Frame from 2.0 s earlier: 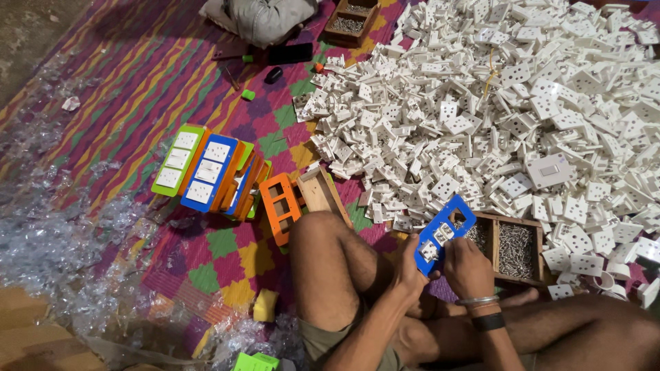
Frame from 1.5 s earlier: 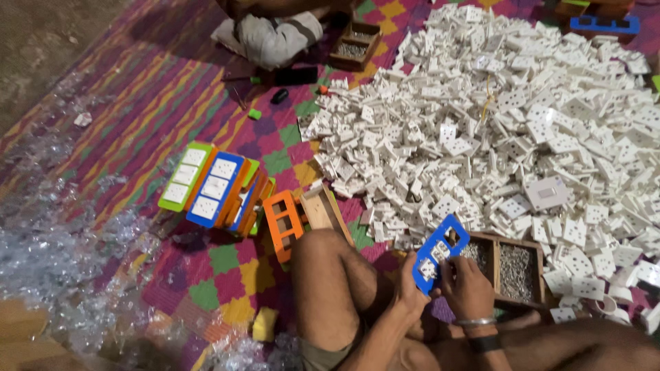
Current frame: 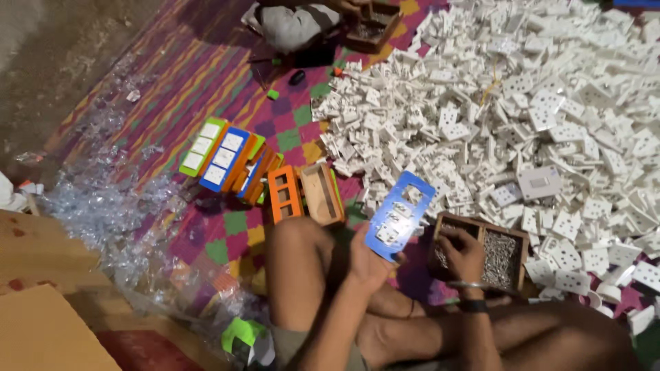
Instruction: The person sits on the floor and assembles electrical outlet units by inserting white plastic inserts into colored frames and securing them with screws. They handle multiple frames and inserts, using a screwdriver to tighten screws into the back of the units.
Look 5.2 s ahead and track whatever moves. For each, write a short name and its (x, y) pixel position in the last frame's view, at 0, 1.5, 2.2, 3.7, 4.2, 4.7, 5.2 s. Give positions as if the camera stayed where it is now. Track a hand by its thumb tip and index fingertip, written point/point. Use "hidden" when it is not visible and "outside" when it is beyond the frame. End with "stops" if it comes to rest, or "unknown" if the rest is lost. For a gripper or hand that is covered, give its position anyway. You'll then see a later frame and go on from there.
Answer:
blue three-slot switch frame: (399, 215) (381, 218) (409, 237) (404, 242) (414, 245) stops
left hand: (368, 227)/(393, 225) (345, 230)/(368, 226) (373, 246)/(395, 242) (370, 243)/(391, 241) (377, 250)/(399, 253) (383, 247)/(406, 250) (383, 245)/(404, 245)
right hand: (441, 236)/(444, 229) (391, 256)/(397, 252) (382, 263)/(369, 256) (417, 257)/(417, 256) (427, 260)/(424, 260) (424, 258)/(424, 261) (417, 252)/(421, 251)

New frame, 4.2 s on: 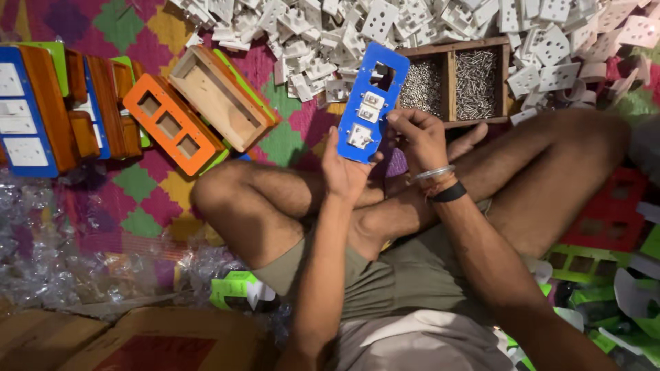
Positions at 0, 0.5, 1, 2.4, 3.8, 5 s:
blue three-slot switch frame: (371, 103) (373, 99) (369, 96) (373, 97) (342, 97) (357, 103)
left hand: (330, 129)/(357, 120) (335, 122)/(362, 112) (334, 118)/(358, 107) (339, 116)/(360, 105) (309, 120)/(338, 105) (320, 126)/(344, 118)
right hand: (394, 117)/(390, 118) (387, 113)/(386, 116) (379, 113)/(383, 108) (380, 115)/(386, 110) (365, 137)/(360, 118) (409, 96)/(409, 89)

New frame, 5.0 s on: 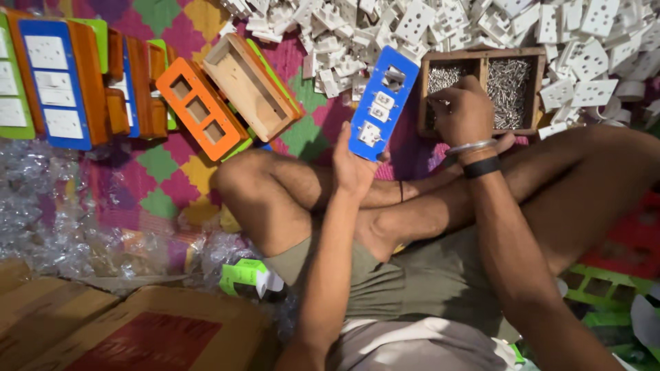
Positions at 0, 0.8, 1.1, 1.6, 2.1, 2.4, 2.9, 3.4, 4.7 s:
blue three-slot switch frame: (383, 104) (401, 112) (398, 112) (393, 106) (390, 103) (393, 103) (397, 107) (396, 106) (365, 125)
left hand: (343, 123)/(367, 117) (365, 127)/(381, 112) (364, 129)/(380, 115) (363, 119)/(381, 106) (363, 117)/(378, 105) (369, 117)/(386, 99) (367, 119)/(387, 105) (368, 118)/(388, 101) (377, 138)/(343, 95)
right hand: (436, 102)/(436, 94) (399, 118)/(401, 111) (397, 119)/(399, 114) (393, 110)/(398, 101) (384, 110)/(393, 102) (394, 94)/(403, 90) (397, 99)/(410, 93) (398, 102)/(410, 91) (428, 32)/(441, 28)

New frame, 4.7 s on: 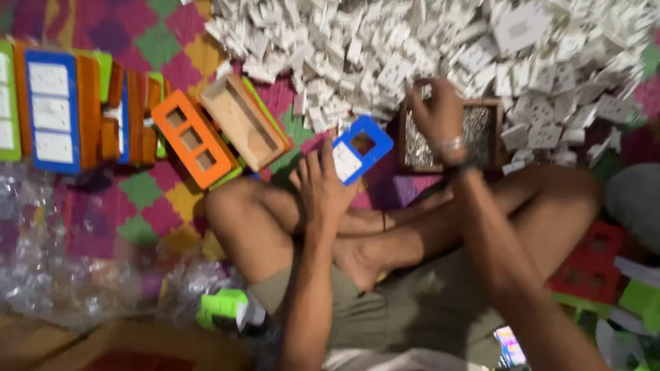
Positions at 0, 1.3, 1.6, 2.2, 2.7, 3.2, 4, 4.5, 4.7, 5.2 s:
blue three-slot switch frame: (349, 160) (363, 166) (357, 171) (361, 166) (366, 167) (376, 163) (369, 153) (368, 151) (367, 150) (363, 157)
white socket insert: hidden (373, 149) (370, 155) (374, 150) (379, 151) (389, 147) (379, 136) (378, 134) (376, 134) (374, 140)
left hand: (359, 172)/(329, 133) (369, 187)/(352, 141) (370, 182)/(350, 143) (373, 177)/(352, 140) (378, 181)/(358, 139) (389, 181)/(366, 138) (371, 172)/(355, 130) (376, 165)/(355, 127) (377, 164)/(352, 126) (374, 170)/(349, 133)
right hand: (405, 83)/(415, 81) (388, 147)/(394, 134) (441, 136)/(447, 132) (438, 140)/(448, 141) (446, 141)/(458, 140) (407, 152)/(400, 147) (401, 148)/(397, 147) (398, 145)/(395, 143) (399, 148)/(396, 145) (402, 152)/(403, 148)

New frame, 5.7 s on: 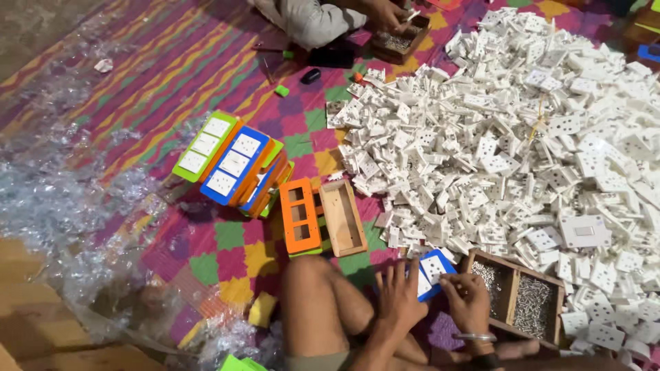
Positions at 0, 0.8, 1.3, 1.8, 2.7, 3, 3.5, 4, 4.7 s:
blue three-slot switch frame: (422, 280) (424, 278) (427, 281) (421, 281) (425, 290) (427, 292) (429, 298) (429, 301) (429, 290)
white socket insert: (434, 269) (436, 268) (440, 270) (433, 269) (439, 281) (441, 284) (445, 291) (444, 296) (443, 282)
left hand: (418, 301)/(414, 258) (418, 299)/(416, 256) (419, 303)/(419, 255) (432, 296)/(414, 255) (431, 307)/(420, 264) (428, 313)/(425, 264) (426, 319)/(428, 270) (425, 322)/(429, 273) (432, 313)/(425, 265)
right hand: (443, 282)/(447, 278) (444, 281)/(448, 278) (450, 286)/(459, 282) (495, 276)/(501, 274) (517, 289)/(518, 285) (463, 281)/(459, 277) (455, 288)/(457, 286) (447, 289)/(453, 285) (456, 273)/(461, 264)

